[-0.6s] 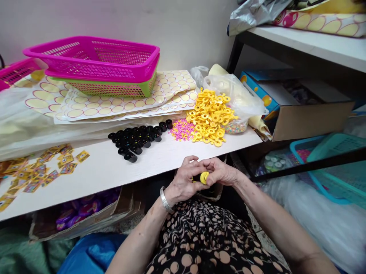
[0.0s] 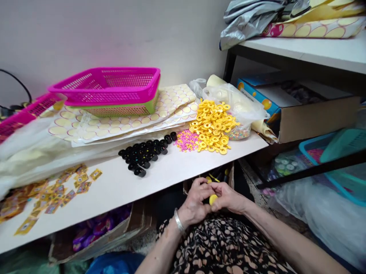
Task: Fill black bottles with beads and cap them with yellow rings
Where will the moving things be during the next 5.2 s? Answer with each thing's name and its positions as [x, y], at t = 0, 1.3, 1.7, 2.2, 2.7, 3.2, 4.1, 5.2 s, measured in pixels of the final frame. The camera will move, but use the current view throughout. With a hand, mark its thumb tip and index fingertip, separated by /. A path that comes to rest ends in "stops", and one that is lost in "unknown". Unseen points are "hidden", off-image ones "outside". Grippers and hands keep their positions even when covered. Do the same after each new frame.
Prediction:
black bottle: [164, 150] [170, 153] [182, 158] [183, 159] stops
left hand: [219, 204]/[218, 201] [173, 152]/[170, 150] [188, 160]/[184, 155] [187, 161]/[185, 157] [188, 161]/[185, 158] [188, 160]/[185, 157] [189, 162]/[188, 159] [187, 162]/[188, 159]
right hand: [212, 209]/[203, 193] [224, 176]/[218, 174] [190, 149]/[190, 151] [192, 147]/[190, 149] [201, 158]/[199, 161] [200, 157]/[199, 159] [195, 155]/[194, 157] [187, 158]/[185, 161]

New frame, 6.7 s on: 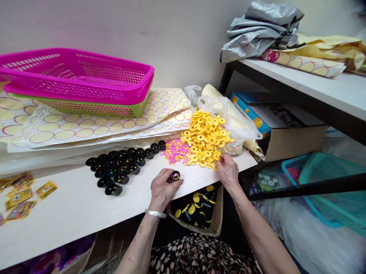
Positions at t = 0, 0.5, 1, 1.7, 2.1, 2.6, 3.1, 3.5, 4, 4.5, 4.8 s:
black bottle: [174, 176] [175, 177] [175, 177] [176, 181] [176, 183] [176, 182] [186, 193] [216, 218] hidden hidden hidden
yellow ring cap: [217, 156] [193, 183] [179, 189] [177, 176] [179, 180] [178, 180] [188, 187] [216, 214] [222, 220] [219, 227] [215, 222]
left hand: [181, 180]/[178, 175] [172, 187]/[170, 178] [177, 185]/[179, 186] [174, 173]/[178, 173] [175, 171]/[177, 174] [177, 169]/[178, 174] [194, 196]/[190, 186] [220, 220]/[223, 212] [226, 225]/[229, 219] [219, 234]/[223, 231] [209, 231]/[217, 221]
right hand: [218, 160]/[218, 158] [197, 190]/[195, 180] [178, 194]/[176, 184] [174, 180]/[174, 179] [175, 170]/[174, 176] [175, 169]/[177, 175] [197, 178]/[189, 185] [224, 236]/[208, 200] [222, 231]/[213, 206] [212, 238]/[205, 219] [208, 227]/[206, 214]

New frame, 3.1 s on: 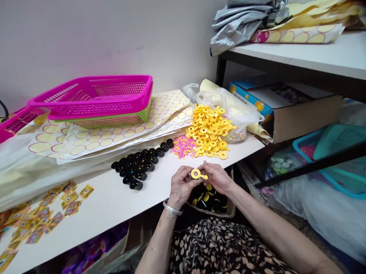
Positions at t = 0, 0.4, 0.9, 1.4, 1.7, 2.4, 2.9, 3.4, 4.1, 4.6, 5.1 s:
black bottle: [195, 178] [223, 195] hidden hidden hidden hidden hidden hidden hidden hidden hidden
yellow ring cap: [196, 174] [223, 192] [230, 197] [229, 204] [226, 202] hidden hidden hidden hidden hidden hidden
black bottle: [170, 143] [170, 143] [170, 143] [170, 143] [170, 143] [171, 141] [187, 168] stops
left hand: [202, 180]/[198, 172] [227, 196]/[229, 189] [234, 201]/[237, 196] [230, 211]/[233, 208] [221, 210]/[227, 200] [173, 145]/[172, 143] [188, 171]/[187, 163] [194, 173]/[189, 165] [192, 171]/[188, 165] stops
right hand: [202, 164]/[197, 172] [232, 208]/[215, 181] [230, 205]/[221, 187] [223, 213]/[216, 200] [221, 207]/[218, 197] [224, 176]/[222, 178] [196, 158]/[195, 161] [198, 154]/[193, 155] [208, 149]/[204, 148] [247, 101]/[240, 100] [218, 109]/[217, 109]

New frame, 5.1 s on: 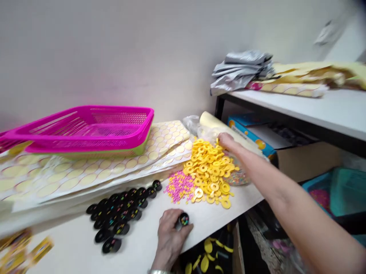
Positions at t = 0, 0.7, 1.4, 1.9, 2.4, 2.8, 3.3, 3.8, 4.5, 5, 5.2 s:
left hand: [189, 224]/[185, 215] [193, 229]/[188, 216] [193, 227]/[190, 217] [195, 231]/[190, 219] [191, 224]/[186, 213] [194, 228]/[189, 219] [194, 229]/[190, 219] [191, 226]/[187, 216] [195, 227]/[191, 217] stops
right hand: [221, 145]/[219, 144] [217, 146]/[217, 147] [187, 222]/[181, 225] [195, 204]/[193, 203] [231, 139]/[230, 139] [227, 152]/[224, 149] [228, 154]/[229, 152] [228, 155]/[227, 152] [187, 220]/[181, 221] [207, 179]/[205, 177] [208, 167]/[210, 160]

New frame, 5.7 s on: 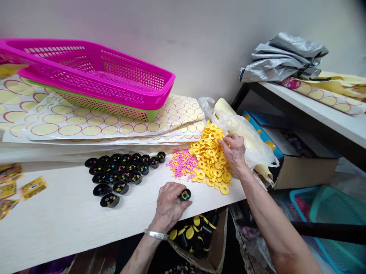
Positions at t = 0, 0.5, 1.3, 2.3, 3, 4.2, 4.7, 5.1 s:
yellow ring cap: hidden hidden [205, 193] [185, 194] [186, 193] [203, 194] stops
left hand: [190, 200]/[188, 190] [190, 199]/[188, 189] [192, 205]/[186, 188] [177, 194]/[176, 183] [191, 201]/[184, 185] [189, 197]/[188, 191] stops
right hand: [221, 139]/[221, 140] [230, 129]/[228, 130] [201, 196]/[202, 191] [184, 199]/[180, 195] [191, 192]/[185, 187] [194, 173]/[195, 177] [190, 182]/[191, 184] [192, 183]/[191, 184]

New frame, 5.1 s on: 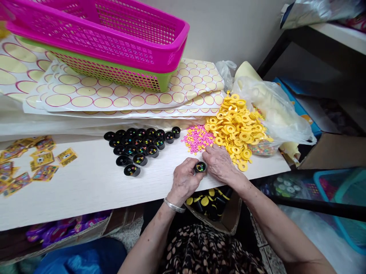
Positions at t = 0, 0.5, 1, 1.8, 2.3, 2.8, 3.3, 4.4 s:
black bottle: [200, 167] [199, 167] [199, 167] [200, 167] [202, 169] [203, 174] [203, 175] [226, 212]
yellow ring cap: [219, 170] [219, 170] [219, 170] [219, 170] [216, 168] [205, 169] [204, 170] [227, 206]
left hand: [203, 172]/[202, 168] [202, 172]/[202, 167] [203, 173]/[203, 168] [204, 173]/[202, 167] [205, 179]/[200, 161] [201, 163]/[199, 167] [207, 163]/[203, 167] [231, 211]/[230, 207]
right hand: [207, 159]/[206, 160] [208, 158]/[207, 162] [205, 166]/[204, 170] [236, 166]/[233, 166] [212, 174]/[216, 167] [201, 174]/[203, 170] [207, 163]/[203, 167] [238, 185]/[228, 194]

